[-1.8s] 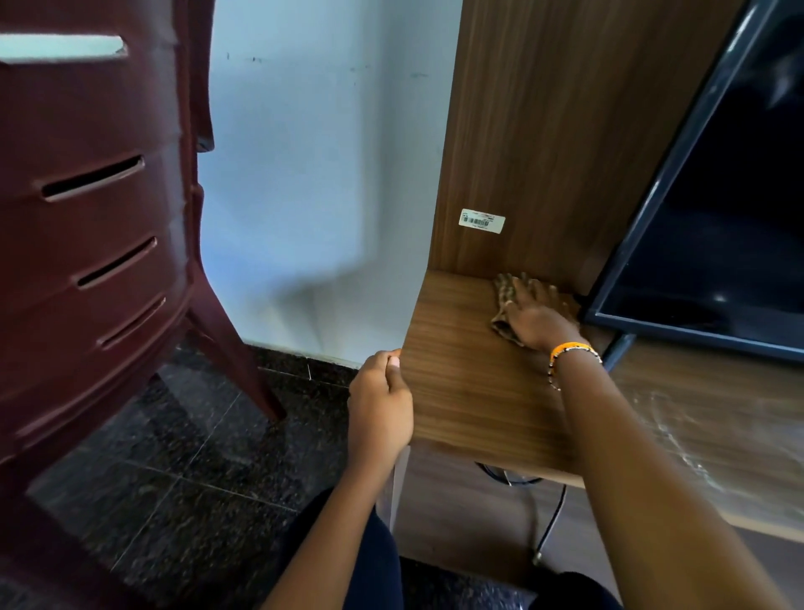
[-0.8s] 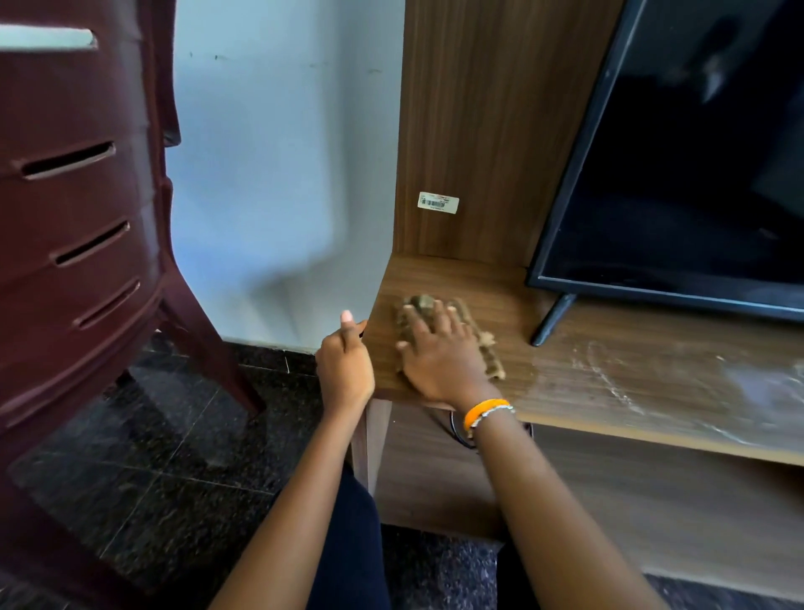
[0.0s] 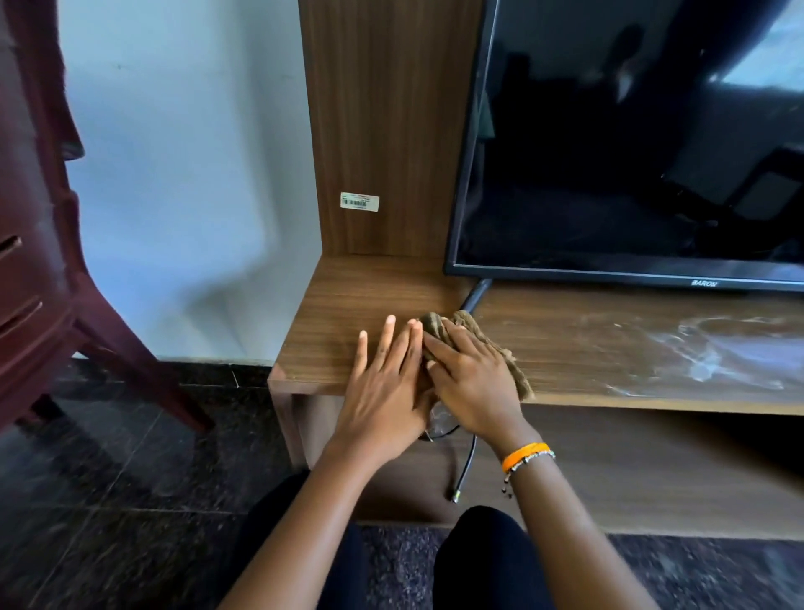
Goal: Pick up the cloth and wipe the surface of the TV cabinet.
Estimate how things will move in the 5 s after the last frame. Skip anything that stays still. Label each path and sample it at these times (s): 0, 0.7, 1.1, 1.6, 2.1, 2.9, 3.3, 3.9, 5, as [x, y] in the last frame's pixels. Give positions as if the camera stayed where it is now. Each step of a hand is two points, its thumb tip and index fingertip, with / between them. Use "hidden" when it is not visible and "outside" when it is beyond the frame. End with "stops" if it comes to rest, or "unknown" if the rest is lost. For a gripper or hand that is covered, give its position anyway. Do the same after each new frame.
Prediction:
brown patterned cloth: [472, 345] [521, 333] [547, 299] [665, 314] [569, 345] [638, 361] [765, 365] outside [695, 347]
left hand: [438, 380]/[418, 315] [476, 383]/[436, 311] [533, 392]/[498, 303] [527, 386]/[484, 298] [573, 407]/[535, 296] [619, 409]/[613, 306] [632, 412]/[632, 333] [644, 425]/[663, 359] [588, 385]/[674, 330]
right hand: [433, 356]/[422, 324] [490, 338]/[488, 304] [517, 287]/[521, 293] [644, 317]/[650, 297] [560, 360]/[550, 327] [635, 379]/[621, 357] [735, 372]/[737, 349] [799, 368]/[797, 346] [655, 358]/[643, 331]

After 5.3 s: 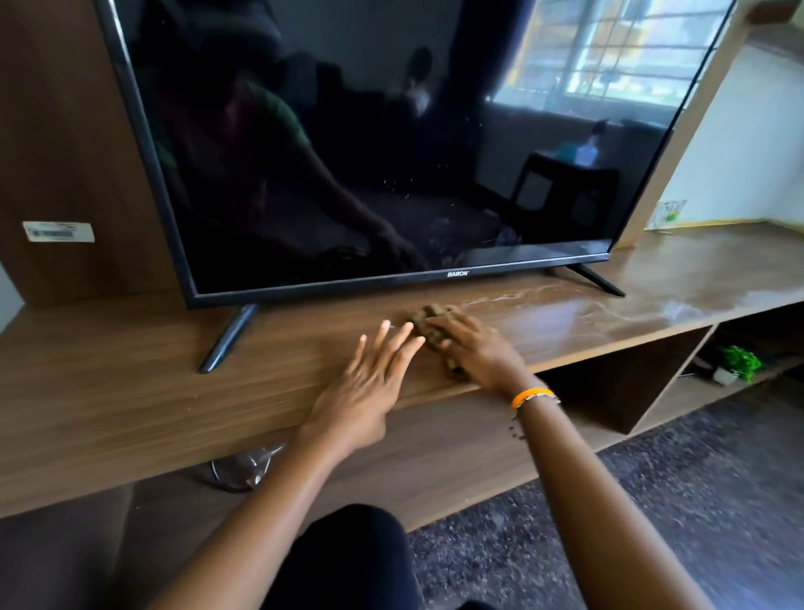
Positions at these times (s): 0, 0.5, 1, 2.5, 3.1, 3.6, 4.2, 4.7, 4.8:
brown patterned cloth: [442, 330] [366, 320] [447, 306] [558, 288] [532, 322] [588, 312] [642, 302] [591, 319] [601, 317]
left hand: [365, 398]/[417, 325] [406, 386]/[365, 301] [431, 402]/[384, 322] [522, 372]/[468, 339] [575, 370]/[538, 283] [575, 357]/[537, 288] [571, 365]/[570, 289] [551, 346]/[576, 289] [548, 348]/[575, 288]
right hand: [446, 338]/[435, 314] [378, 333]/[366, 312] [426, 314]/[418, 292] [546, 291]/[550, 290] [534, 332]/[513, 312] [573, 326]/[559, 306] [632, 313]/[620, 296] [589, 341]/[574, 319] [610, 338]/[597, 314]

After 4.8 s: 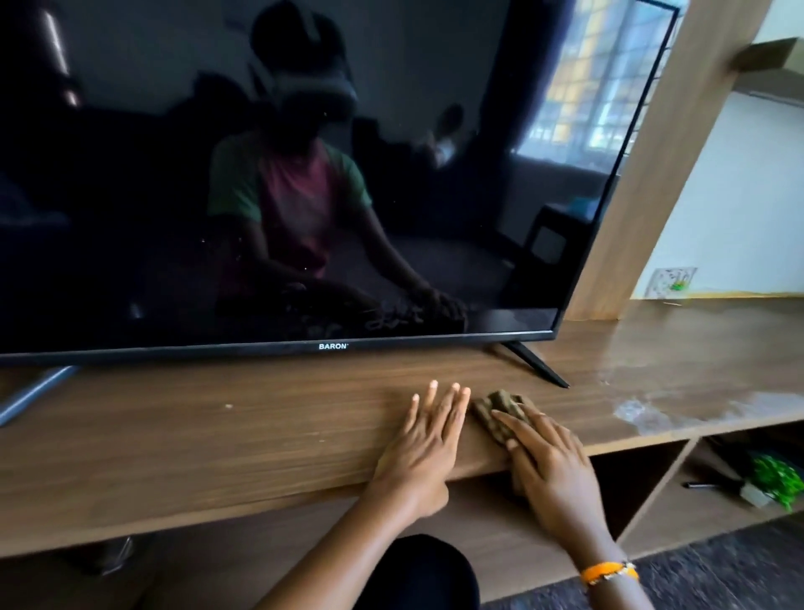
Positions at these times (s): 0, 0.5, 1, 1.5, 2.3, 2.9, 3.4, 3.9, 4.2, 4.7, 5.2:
brown patterned cloth: [510, 418] [601, 394] [633, 390] [585, 374] [578, 336] [558, 355] [560, 329] [585, 352] [606, 383] [634, 392] [664, 402]
left hand: [424, 454]/[460, 379] [561, 433]/[571, 364] [566, 421]/[573, 395] [568, 438]/[570, 411] [635, 447]/[594, 360] [646, 450]/[604, 366] [665, 449]/[605, 367] [671, 407]/[629, 375] [676, 425]/[656, 396] [704, 433]/[659, 376] [680, 431]/[651, 382]
right hand: [516, 448]/[506, 413] [585, 413]/[583, 383] [638, 403]/[627, 381] [577, 389]/[567, 362] [566, 347]/[553, 329] [557, 362]/[537, 347] [573, 335]/[556, 321] [583, 373]/[565, 349] [631, 415]/[610, 393] unknown

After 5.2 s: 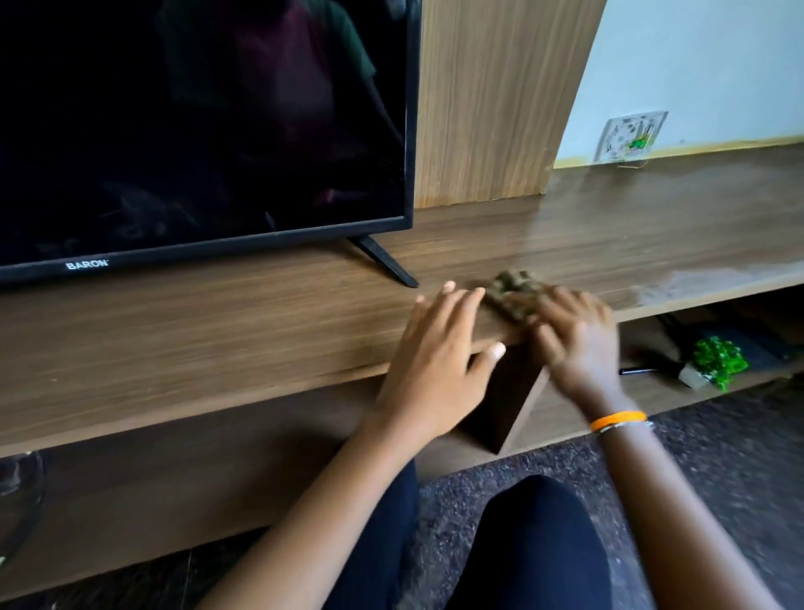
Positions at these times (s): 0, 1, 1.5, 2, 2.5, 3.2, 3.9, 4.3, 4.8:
brown patterned cloth: [525, 299] [699, 275] [596, 289] [710, 248] [640, 228] [541, 210] [578, 238] [749, 241] [731, 253]
left hand: [503, 338]/[484, 276] [532, 337]/[569, 252] [539, 337]/[569, 252] [637, 330]/[596, 232] [631, 357]/[581, 289] [587, 288]/[577, 314] [647, 329]/[577, 250] [670, 311]/[586, 238] [693, 280]/[641, 217]
right hand: [541, 320]/[525, 294] [702, 280]/[685, 257] [592, 301]/[575, 271] [685, 255]/[680, 231] [647, 233]/[635, 209] [559, 214]/[544, 193] [596, 243]/[575, 221] [730, 253]/[720, 228] [727, 254]/[712, 233]

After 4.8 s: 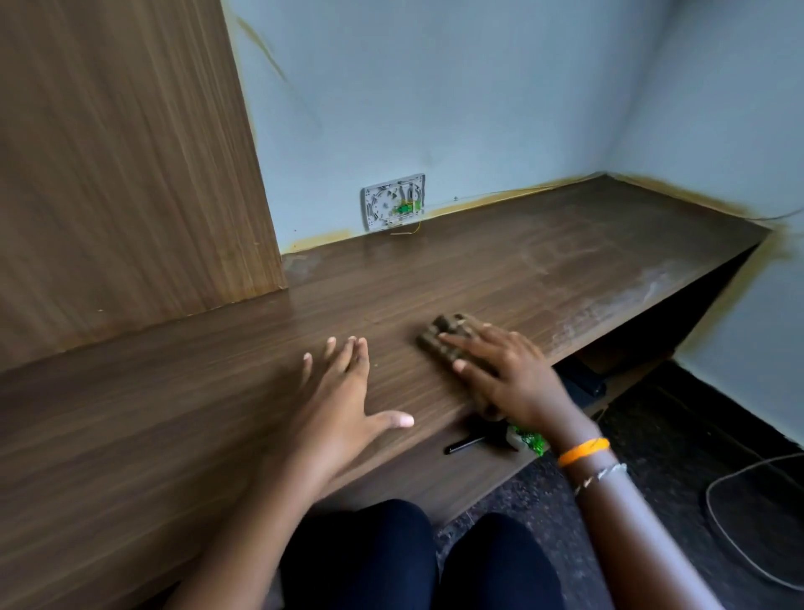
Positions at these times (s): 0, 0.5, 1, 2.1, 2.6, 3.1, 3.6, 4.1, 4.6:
brown patterned cloth: [462, 350] [350, 301] [320, 255] [544, 277] [558, 312] [588, 294] [551, 323] [650, 263] [605, 273]
left hand: [412, 403]/[358, 322] [379, 376]/[331, 317] [377, 382]/[327, 316] [473, 437]/[410, 364] [536, 381]/[502, 288] [519, 377]/[501, 291] [490, 371]/[511, 300] [582, 352]/[540, 308] [585, 341]/[536, 314]
right hand: [455, 355]/[444, 325] [340, 313]/[318, 287] [331, 262]/[312, 242] [527, 283]/[522, 263] [569, 319]/[552, 304] [575, 309]/[565, 291] [560, 332]/[541, 313] [651, 268]/[641, 253] [598, 288]/[585, 266]

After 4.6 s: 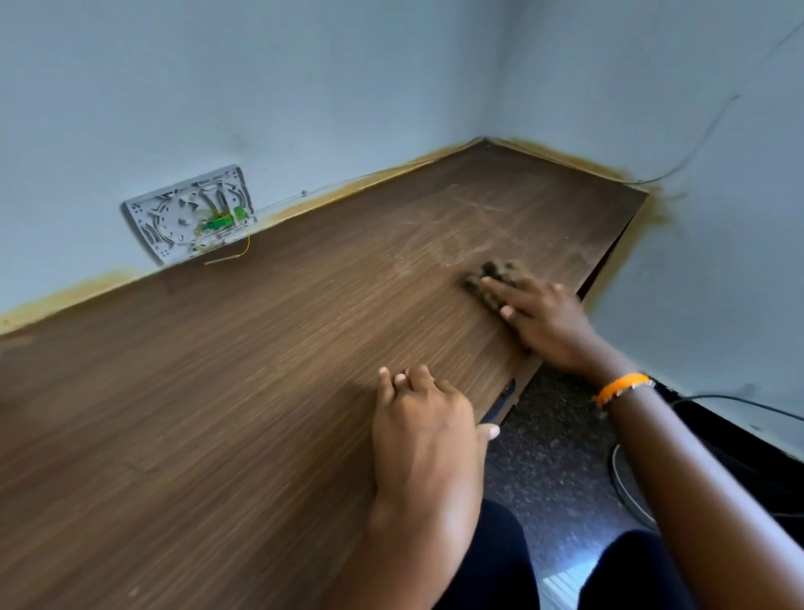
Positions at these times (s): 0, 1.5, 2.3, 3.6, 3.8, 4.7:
brown patterned cloth: [502, 288] [439, 226] [362, 214] [402, 237] [506, 210] [586, 232]
left hand: [492, 414]/[424, 374] [455, 368]/[401, 317] [474, 408]/[396, 304] [500, 393]/[434, 310] [497, 389]/[433, 312] [550, 341]/[499, 303]
right hand: [497, 310]/[478, 279] [419, 236]/[406, 217] [342, 230]/[320, 207] [423, 238]/[401, 212] [501, 217]/[489, 195] [591, 241]/[575, 223]

